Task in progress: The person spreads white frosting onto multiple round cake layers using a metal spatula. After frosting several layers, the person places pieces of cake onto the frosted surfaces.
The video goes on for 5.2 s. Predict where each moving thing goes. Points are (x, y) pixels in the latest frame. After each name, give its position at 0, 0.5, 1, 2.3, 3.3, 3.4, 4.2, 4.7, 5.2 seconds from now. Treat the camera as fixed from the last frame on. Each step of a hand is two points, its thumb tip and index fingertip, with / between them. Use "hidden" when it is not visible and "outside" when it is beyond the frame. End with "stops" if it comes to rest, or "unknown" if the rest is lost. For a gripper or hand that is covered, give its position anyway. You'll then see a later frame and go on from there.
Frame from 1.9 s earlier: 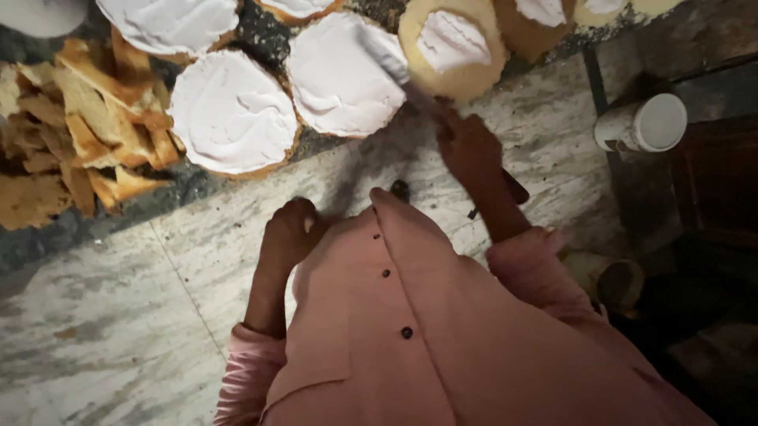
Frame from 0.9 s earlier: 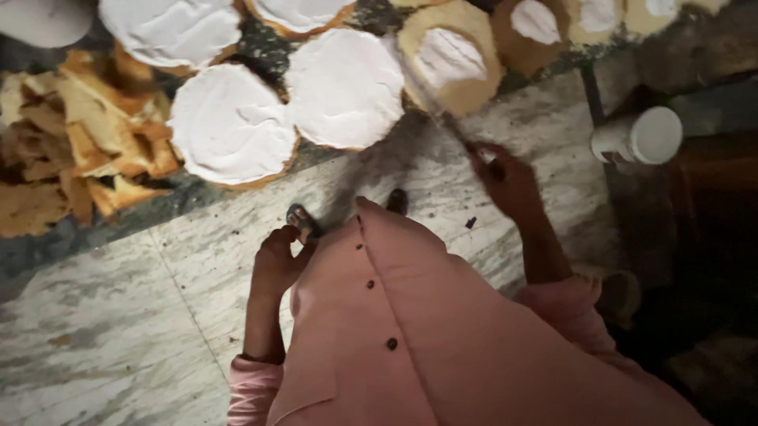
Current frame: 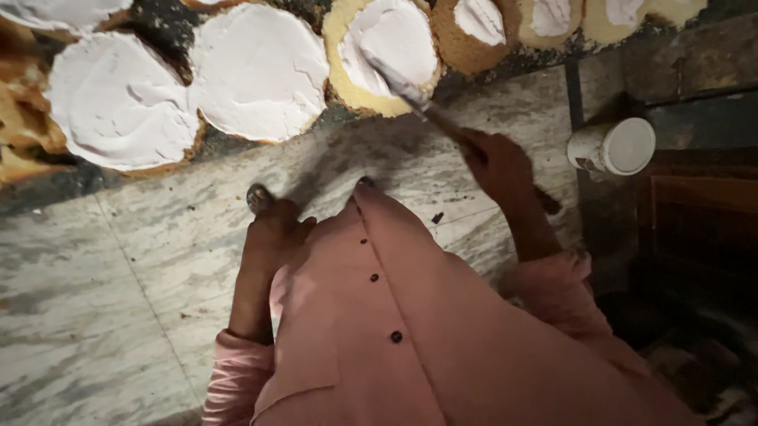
long metal spatula with dark handle: (438, 118) (442, 115) (472, 119) (478, 103) (476, 108) (460, 117) (434, 135) (455, 133) (447, 104)
left hand: (315, 222)/(299, 217) (324, 225)/(315, 217) (339, 196)/(334, 181) (342, 191)/(338, 190) (348, 180)/(339, 180) (347, 181)/(338, 179) (351, 180)/(341, 179) (347, 180)/(336, 180) (352, 184)/(343, 183)
right hand: (465, 145)/(467, 125) (473, 133)/(472, 115) (489, 160)/(491, 141) (511, 130)/(507, 114) (479, 139)/(483, 122) (486, 142)/(489, 124) (473, 153)/(468, 137) (482, 161)/(484, 151) (466, 133)/(474, 122)

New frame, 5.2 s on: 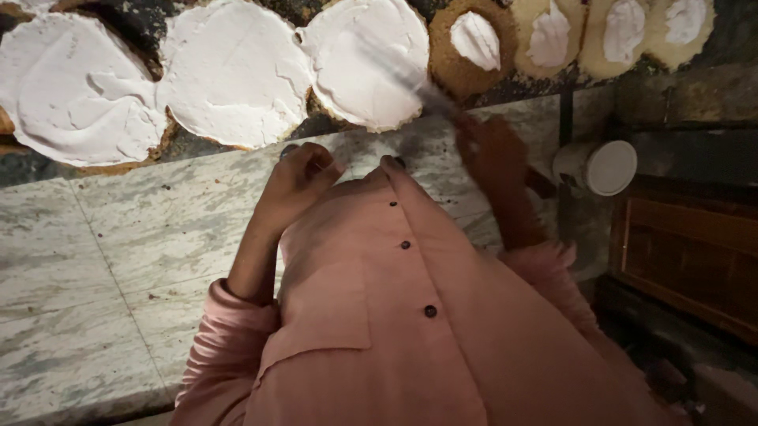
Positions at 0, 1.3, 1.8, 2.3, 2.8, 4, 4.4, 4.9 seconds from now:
long metal spatula with dark handle: (443, 106) (436, 7) outside outside (461, 25) (467, 65) (468, 42) (445, 26)
left hand: (338, 169)/(328, 168) (323, 164)/(321, 156) (321, 167)/(321, 152) (320, 173)/(319, 163) (319, 165)/(315, 159) stops
right hand: (458, 137)/(466, 128) (450, 48)/(451, 32) (449, 27)/(450, 9) (440, 32)/(435, 6) (474, 67)/(477, 41) (482, 95)/(486, 74) (474, 89)/(479, 64) (458, 61)/(462, 32)

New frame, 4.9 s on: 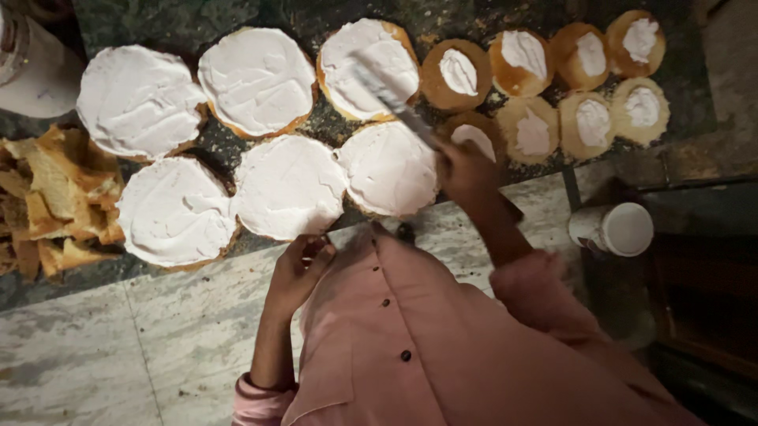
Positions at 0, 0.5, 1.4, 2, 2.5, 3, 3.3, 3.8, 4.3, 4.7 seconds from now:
long metal spatula with dark handle: (420, 128) (436, 134) (428, 180) (499, 155) (429, 117) (440, 115) (449, 114) (434, 125) (452, 130) (477, 136)
left hand: (330, 249)/(327, 241) (328, 248)/(322, 242) (324, 247)/(322, 240) (324, 254)/(324, 243) (346, 266)/(346, 252) (343, 258)/(340, 248) (342, 260)/(341, 250) (341, 259)/(337, 249) stops
right hand: (436, 152)/(436, 131) (459, 163)/(461, 148) (452, 212)/(456, 194) (495, 190)/(512, 165) (443, 148)/(439, 130) (459, 139)/(454, 123) (461, 138)/(456, 120) (458, 147)/(454, 128) (475, 146)/(474, 133) (483, 157)/(480, 141)

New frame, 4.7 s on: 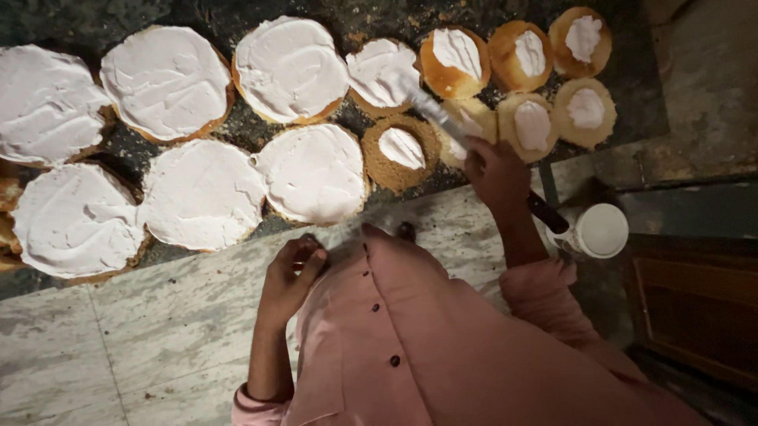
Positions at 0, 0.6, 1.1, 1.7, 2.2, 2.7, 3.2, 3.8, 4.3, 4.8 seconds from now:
long metal spatula with dark handle: (459, 137) (444, 128) (441, 128) (441, 120) (455, 167) (431, 195) (437, 210) (442, 188) (446, 192) (427, 202)
left hand: (321, 255)/(317, 251) (322, 254)/(317, 248) (327, 254)/(320, 249) (324, 254)/(321, 245) (327, 248)/(322, 244) (331, 252)/(327, 244) (334, 254)/(328, 244) stops
right hand: (465, 158)/(463, 143) (461, 158)/(459, 143) (447, 147)/(444, 130) (456, 144)/(454, 128) (476, 198)/(479, 182) (449, 219)/(449, 206) (456, 232)/(458, 217) (459, 209)/(461, 199) (452, 216)/(453, 205) (441, 218)/(441, 205)

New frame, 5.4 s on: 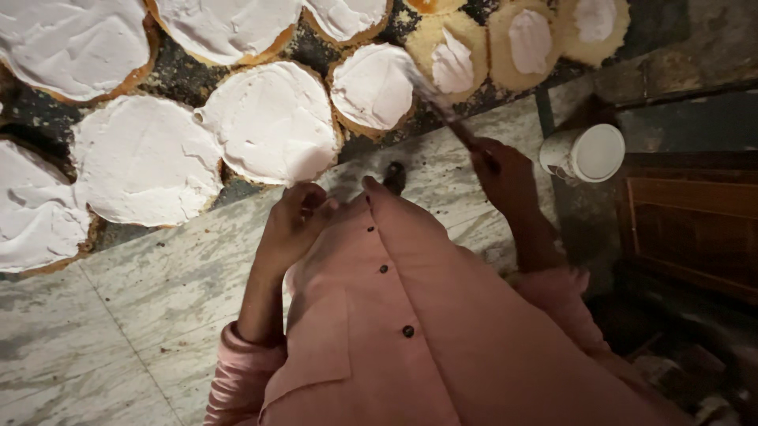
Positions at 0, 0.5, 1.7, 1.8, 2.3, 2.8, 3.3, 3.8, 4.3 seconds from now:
long metal spatula with dark handle: (459, 130) (473, 124) (333, 156) (340, 157) (416, 128) (391, 189) (492, 23) (486, 18) outside
left hand: (332, 204)/(323, 198) (330, 205)/(322, 197) (185, 122)/(292, 59) (174, 128)/(285, 60) (121, 139)/(249, 48) (78, 144)/(170, 13) (146, 182)/(226, 122) (165, 190)/(239, 145) (163, 203)/(234, 161)
right hand: (470, 158)/(473, 146) (482, 157)/(486, 139) (381, 173)/(386, 185) (376, 167)/(389, 187) (449, 153)/(461, 170) (430, 186)/(436, 196) (501, 77)/(505, 46) (492, 51)/(497, 22) (506, 30)/(508, 14)

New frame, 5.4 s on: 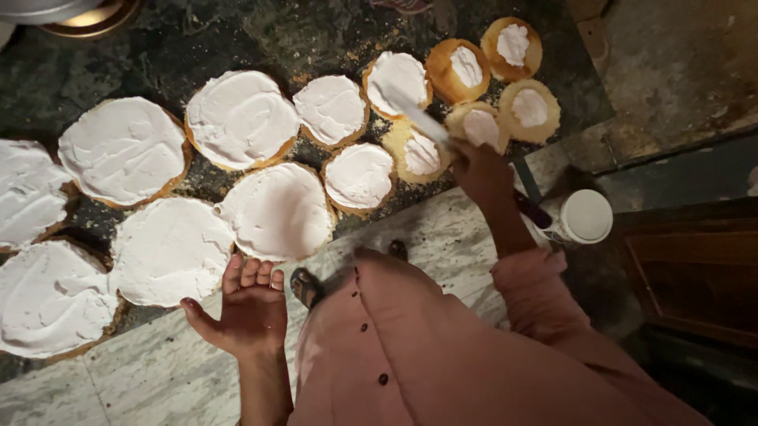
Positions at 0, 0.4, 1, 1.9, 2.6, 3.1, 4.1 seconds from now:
long metal spatula with dark handle: (448, 140) (451, 135) (457, 137) (462, 209) (446, 213) (446, 206) (442, 223)
left hand: (182, 306)/(239, 262) (184, 303)/(240, 260) (186, 297)/(243, 260) (188, 294)/(245, 260) (200, 287)/(261, 259) (194, 288)/(257, 258) (278, 278)/(302, 261)
right hand: (450, 155)/(449, 138) (447, 145)/(449, 129) (466, 162)/(467, 149) (473, 221)/(470, 204) (453, 234)/(449, 215) (462, 223)/(460, 207) (465, 238)/(463, 224)

